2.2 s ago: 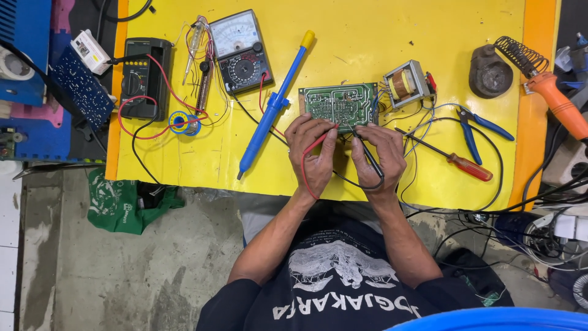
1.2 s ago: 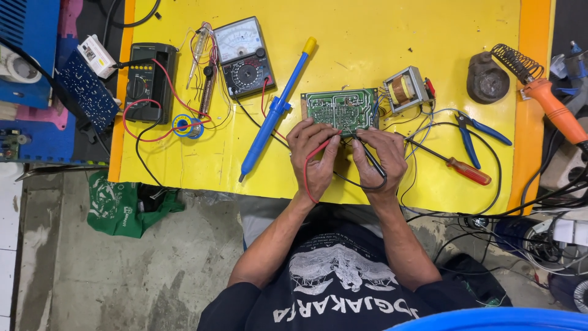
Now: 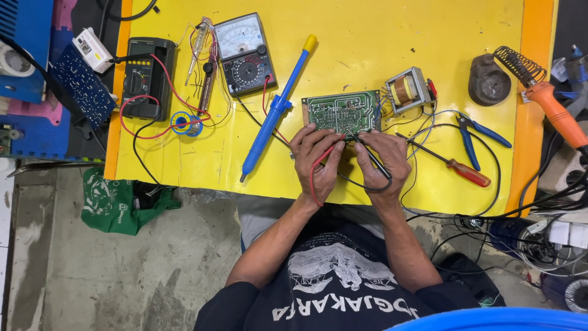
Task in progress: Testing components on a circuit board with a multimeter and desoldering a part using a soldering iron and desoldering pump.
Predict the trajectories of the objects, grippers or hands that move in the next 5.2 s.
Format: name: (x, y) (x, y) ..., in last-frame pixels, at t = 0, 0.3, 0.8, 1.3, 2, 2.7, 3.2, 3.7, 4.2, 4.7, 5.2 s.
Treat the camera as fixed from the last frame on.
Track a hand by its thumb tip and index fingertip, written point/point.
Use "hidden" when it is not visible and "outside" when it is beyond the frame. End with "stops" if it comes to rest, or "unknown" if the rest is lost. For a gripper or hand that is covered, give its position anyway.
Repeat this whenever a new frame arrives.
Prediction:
red multimeter probe: (325, 154) (324, 153) (324, 153) (322, 151) (296, 147) (295, 154) (297, 152) (319, 150) (324, 150) (324, 150) (312, 157)
black multimeter probe: (377, 161) (377, 163) (377, 162) (377, 162) (348, 163) (345, 161) (362, 170) (371, 161) (371, 161) (370, 161) (366, 172)
left hand: (343, 144)/(340, 135) (343, 143)/(338, 135) (342, 143)/(339, 135) (338, 142)/(336, 135) (306, 139)/(309, 134) (308, 143)/(310, 140) (311, 142)/(312, 137) (337, 139)/(332, 130) (341, 141)/(338, 131) (340, 140)/(337, 131) (329, 144)/(327, 135)
right hand: (354, 143)/(360, 137) (360, 143)/(364, 139) (357, 143)/(361, 139) (356, 142)/(359, 139) (329, 147)/(333, 141) (325, 144)/(329, 138) (346, 151)/(350, 146) (353, 142)/(357, 137) (351, 140)/(355, 135) (351, 142)/(356, 137) (351, 154)/(355, 145)

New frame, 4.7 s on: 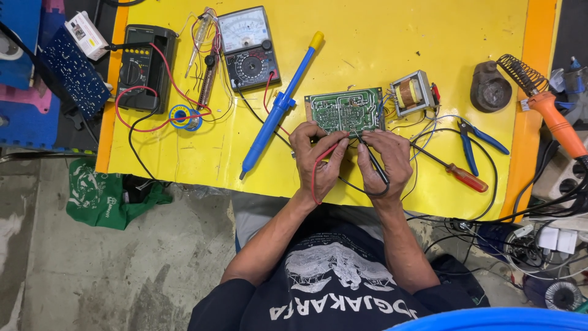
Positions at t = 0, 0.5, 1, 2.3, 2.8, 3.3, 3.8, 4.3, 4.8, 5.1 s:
red multimeter probe: (329, 151) (318, 158) (287, 142) (301, 127) stops
black multimeter probe: (375, 164) (372, 175) (379, 161) (358, 144) stops
left hand: (346, 141)/(343, 133) (336, 145)/(334, 136) (299, 127)/(298, 117) (318, 117)/(318, 112) stops
right hand: (357, 144)/(362, 139) (357, 157)/(362, 148) (366, 139)/(369, 123) (337, 127)/(341, 120) stops

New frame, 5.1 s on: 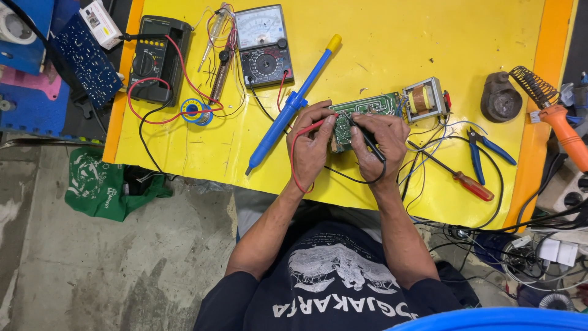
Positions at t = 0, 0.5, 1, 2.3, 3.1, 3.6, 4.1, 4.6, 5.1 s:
green circuit board: (364, 118) (364, 118) (364, 118) (380, 123) (388, 126) (391, 130) (394, 132) (387, 133) (387, 136)
red multimeter probe: (313, 126) (313, 125) (313, 125) (329, 154) (331, 155) (324, 154) (319, 163) (335, 136) (334, 133)
black multimeter probe: (371, 144) (370, 144) (370, 145) (409, 138) (402, 165) (406, 174) (342, 153) (333, 115) (327, 119)
left hand: (332, 116)/(334, 111) (333, 116)/(334, 112) (332, 116)/(334, 111) (345, 147)/(348, 141) (354, 152)/(358, 146) (343, 151)/(346, 145) (346, 156)/(342, 158) (329, 138)/(337, 101) (371, 164)/(357, 143)
right hand: (352, 126)/(355, 119) (351, 125)/(355, 119) (351, 124)/(354, 119) (393, 124)/(414, 111) (388, 151)/(413, 137) (396, 156)/(411, 144) (388, 156)/(400, 134) (404, 150)/(419, 129) (557, 153)/(556, 149)

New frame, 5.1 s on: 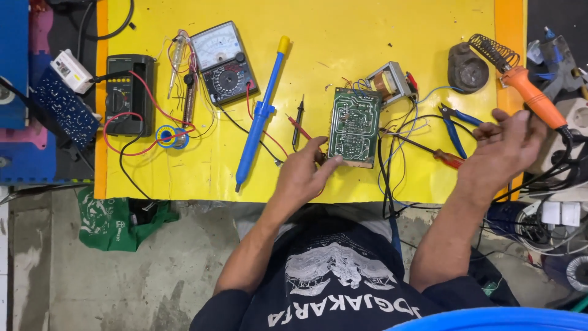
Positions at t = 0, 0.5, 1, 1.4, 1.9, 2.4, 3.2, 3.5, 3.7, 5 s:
orange soldering iron: (516, 78) (550, 127) (391, 118) (389, 109) (418, 125) (418, 126) (347, 142) (402, 131) (405, 158) (397, 160)
blue and yellow desoldering pump: (263, 111) (263, 111) (263, 111) (263, 111) (266, 110) (247, 101) (321, 192) (316, 182) (234, 123) (252, 128)
left hand: (341, 158)/(328, 139) (345, 166)/(326, 130) (348, 163)/(327, 128) (353, 162)/(331, 130) (269, 121)/(252, 113) (254, 93)/(218, 75) (335, 186)/(344, 168) (310, 185)/(317, 169) (211, 136)/(244, 85) (248, 149)/(257, 104)
right hand: (523, 114)/(524, 110) (558, 152)/(567, 143) (364, 149)/(390, 128) (371, 141)/(391, 121) (414, 151)/(432, 131) (417, 147)/(433, 130) (365, 185)/(364, 152) (410, 167)/(425, 134) (424, 164)/(426, 155) (418, 162)/(417, 157)

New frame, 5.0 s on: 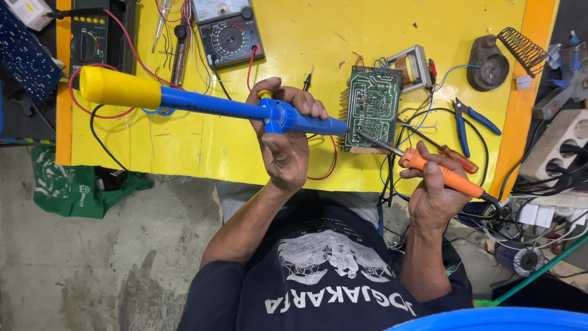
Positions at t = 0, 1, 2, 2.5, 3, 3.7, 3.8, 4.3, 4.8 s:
orange soldering iron: (413, 160) (411, 161) (417, 162) (428, 155) (463, 152) (411, 162) stops
blue and yellow desoldering pump: (275, 115) (278, 119) (294, 128) (349, 195) (317, 127) (261, 101) (260, 101) (263, 104) (273, 107)
left hand: (269, 141)/(278, 84) (271, 146)/(281, 88) (290, 160)/(293, 87) (336, 198)/(348, 180) (330, 140)/(325, 119) (240, 109)/(269, 76) (234, 112)/(265, 72) (241, 116)/(268, 74) (250, 120)/(274, 72)
right hand: (431, 163)/(428, 156) (428, 165)/(426, 159) (433, 166)/(433, 160) (447, 203)/(451, 158) (480, 168)/(485, 155) (426, 166)/(423, 159) (425, 168)/(424, 159) (427, 164)/(425, 156) (423, 167)/(425, 158)

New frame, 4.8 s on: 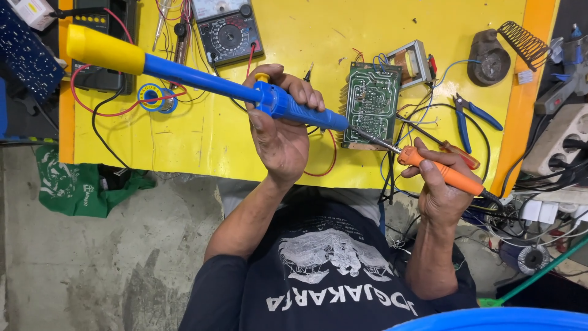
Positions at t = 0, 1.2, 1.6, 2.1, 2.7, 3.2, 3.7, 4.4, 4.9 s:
orange soldering iron: (411, 157) (477, 150) (411, 146) (414, 156) (411, 156) stops
blue and yellow desoldering pump: (270, 99) (342, 185) (351, 182) (248, 91) (264, 92) (262, 92) (261, 92) (261, 93) (266, 88)
left hand: (248, 113)/(272, 66) (327, 187)/(340, 169) (347, 178)/(359, 166) (231, 105)/(258, 61) (246, 104)/(270, 60) (245, 106)/(268, 61) (246, 107)/(267, 60) (246, 106)/(267, 62) (253, 102)/(275, 62)
right hand: (423, 162)/(425, 153) (497, 199)/(502, 160) (422, 188)/(430, 157) (431, 161)/(430, 151) (426, 162)/(426, 153) (425, 159)/(424, 150) (424, 160)/(423, 152) stops

